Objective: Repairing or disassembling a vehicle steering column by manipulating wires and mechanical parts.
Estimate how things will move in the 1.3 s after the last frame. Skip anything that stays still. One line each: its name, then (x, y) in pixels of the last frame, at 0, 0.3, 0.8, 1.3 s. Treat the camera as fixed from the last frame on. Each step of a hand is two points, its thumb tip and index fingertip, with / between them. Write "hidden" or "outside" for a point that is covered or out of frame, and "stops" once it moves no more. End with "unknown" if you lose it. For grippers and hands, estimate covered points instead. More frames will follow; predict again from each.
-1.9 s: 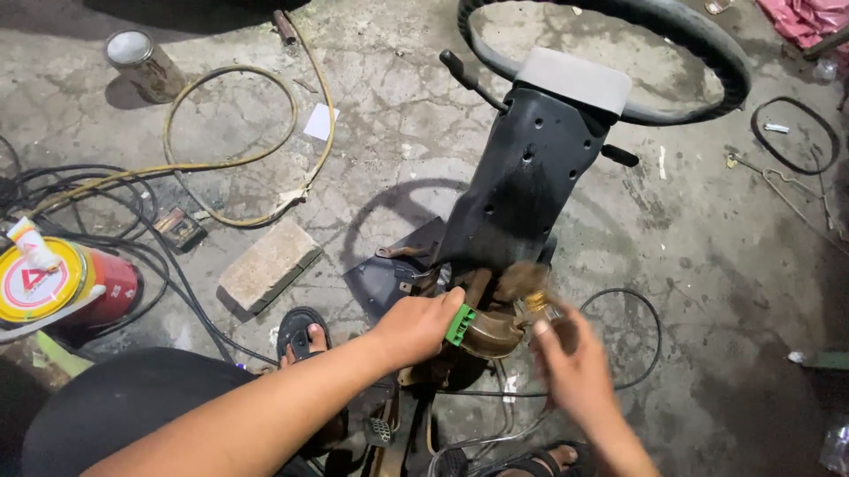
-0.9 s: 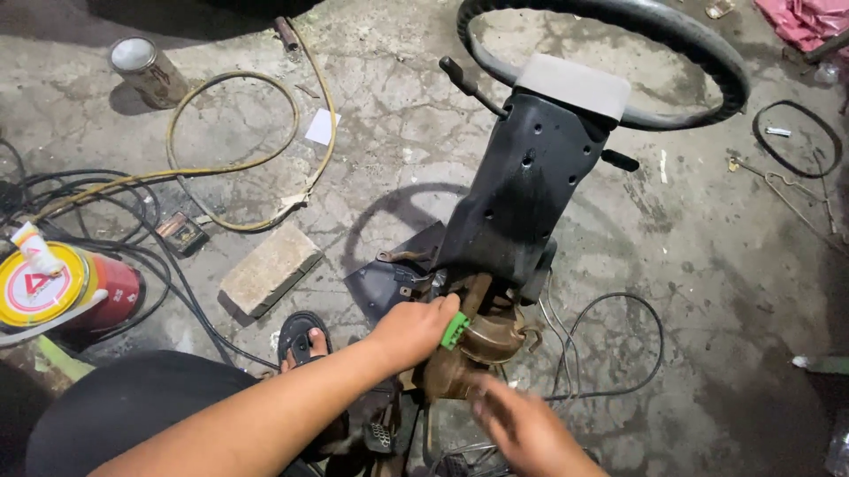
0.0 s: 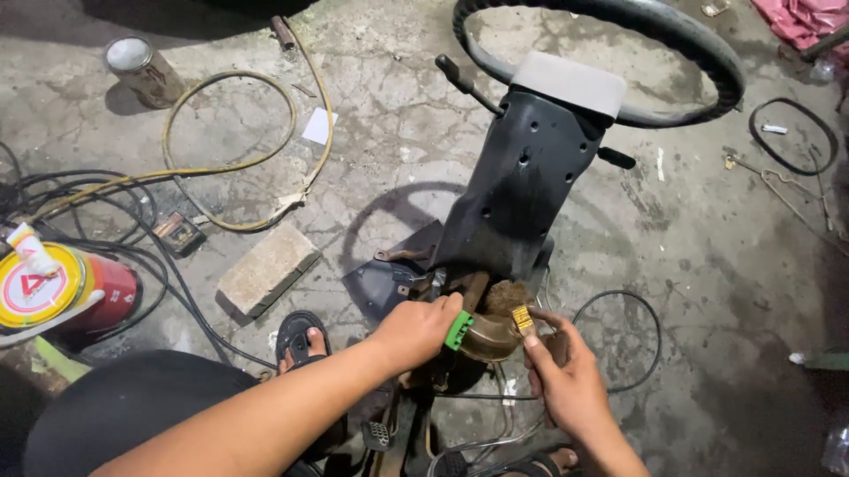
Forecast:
paintbrush with red-tipped wooden handle: (524, 322) (467, 384) (452, 407) (465, 383)
left hand: (433, 326)/(456, 297) (433, 325)/(453, 296) (428, 325)/(451, 293) (446, 320)/(437, 319)
right hand: (529, 338)/(526, 314) (481, 407)/(475, 375) (466, 428)/(453, 402) (480, 405)/(465, 374)

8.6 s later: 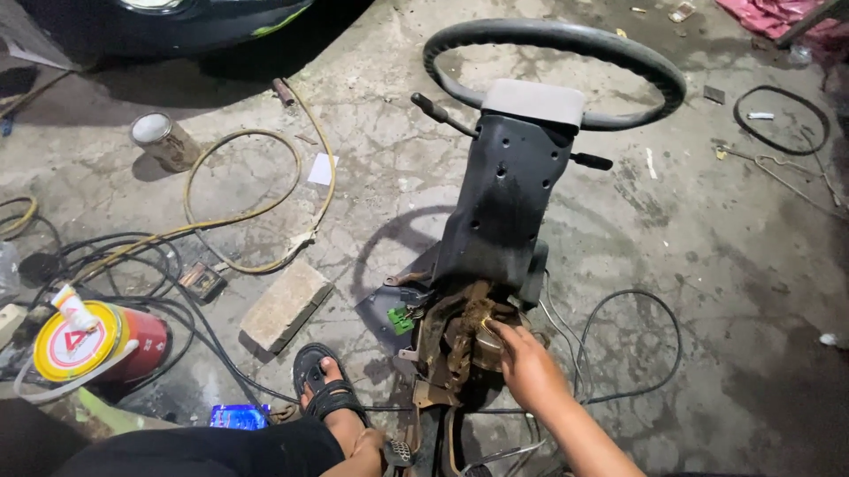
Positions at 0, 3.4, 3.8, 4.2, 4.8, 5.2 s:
paintbrush with red-tipped wooden handle: (486, 322) (474, 350) (486, 329) (483, 341) (459, 379) (523, 316)
right hand: (507, 357)/(491, 321) (496, 372)/(476, 352) (500, 360)/(489, 332) (498, 354)/(488, 330) (472, 400)/(459, 374) (531, 340)/(525, 310)

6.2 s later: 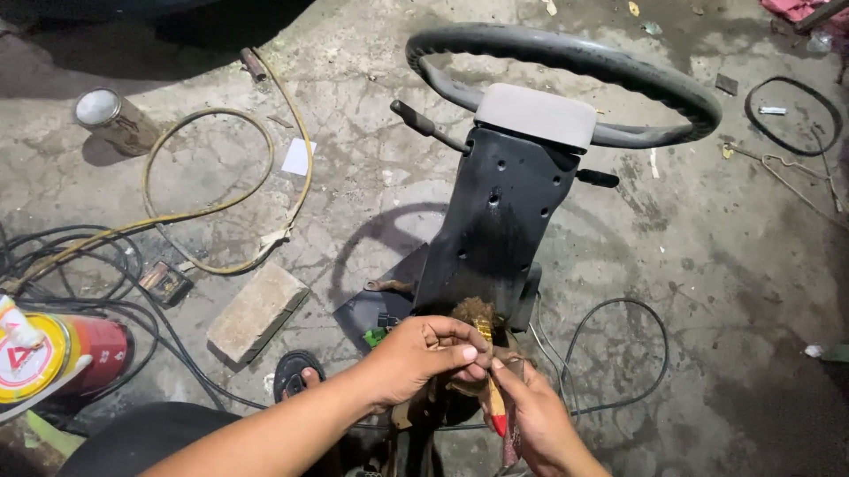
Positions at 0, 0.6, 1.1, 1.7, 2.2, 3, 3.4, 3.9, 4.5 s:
paintbrush with red-tipped wooden handle: (490, 367) (496, 371) (458, 414) (418, 358) (414, 355) (413, 365) (412, 367) (410, 363) (412, 373)
folded strip of brown sandpaper: (511, 417) (508, 435) (483, 473) (499, 418) (488, 352) (468, 326) (471, 326) (446, 356) (466, 325)
left hand: (475, 353)/(483, 348) (464, 369)/(475, 337) (430, 431)/(479, 397) (436, 362)/(437, 341) (435, 351)/(420, 358) (429, 364)/(416, 368) (430, 364)/(421, 367) (429, 362)/(419, 366) (429, 374)/(414, 344)
right hand: (495, 359)/(480, 357) (498, 364)/(492, 367) (463, 403)/(454, 440) (486, 390)/(486, 367) (484, 359)/(484, 334) (495, 357)/(463, 333) (494, 349)/(479, 322) (466, 380)/(447, 350) (483, 356)/(467, 320)

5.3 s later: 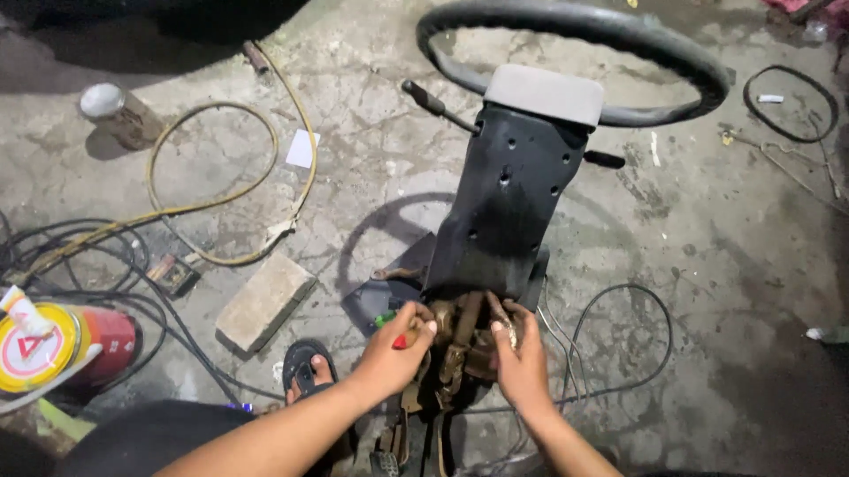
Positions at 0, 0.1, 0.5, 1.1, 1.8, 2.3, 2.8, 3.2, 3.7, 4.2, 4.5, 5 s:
paintbrush with red-tipped wooden handle: (415, 333) (420, 334) (427, 339) (427, 350) (419, 344) (423, 353) (424, 361) (423, 364) (422, 365) (424, 345) stops
folded strip of brown sandpaper: (503, 322) (495, 341) (485, 347) (478, 347) (472, 344) (455, 351) (450, 351) (446, 346) (446, 348) (461, 343) (467, 308) (480, 349)
left hand: (432, 323)/(429, 326) (437, 326)/(433, 327) (445, 333)/(438, 332) (445, 353)/(429, 341) (428, 357)/(422, 328) (427, 367)/(428, 333) (429, 369)/(428, 348) (427, 374)/(427, 342) (427, 377)/(430, 338) (430, 354)/(425, 333) (447, 344)/(429, 345) (443, 346)/(433, 333)
right hand: (497, 325)/(504, 307) (485, 338)/(489, 327) (474, 343)/(493, 335) (473, 346)/(480, 338) (464, 353)/(460, 334) (470, 362)/(456, 342) (467, 363)/(451, 346) (462, 356)/(452, 342) (462, 358)/(448, 342) (474, 355)/(460, 336) (504, 333)/(470, 303) (472, 354)/(474, 349)

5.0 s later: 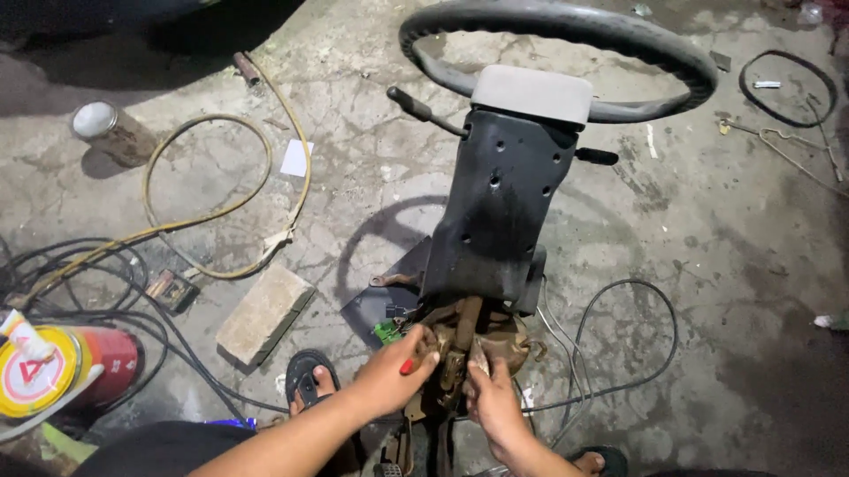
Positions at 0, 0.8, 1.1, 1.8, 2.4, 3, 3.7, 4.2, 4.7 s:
paintbrush with red-tipped wooden handle: (419, 356) (424, 377) (424, 378) (428, 374) (426, 379) (427, 379) (436, 376) stops
folded strip of brown sandpaper: (479, 358) (478, 372) (468, 392) (479, 371) (480, 350) (480, 351) (508, 356) (491, 356) (496, 354)
left hand: (440, 357)/(430, 344) (438, 386)/(425, 349) (437, 389)/(425, 350) (441, 380)/(432, 361) (435, 383)/(422, 376) (434, 384)/(423, 373) (443, 381)/(438, 359) (442, 385)/(432, 369) (440, 386)/(436, 362)
right hand: (471, 362)/(473, 358) (471, 369)/(483, 361) (460, 390)/(476, 376) (469, 377)/(478, 354) (483, 366)/(472, 356) (479, 367)/(470, 356) (512, 363)/(506, 345) (492, 381)/(485, 363) (492, 374)/(487, 356)

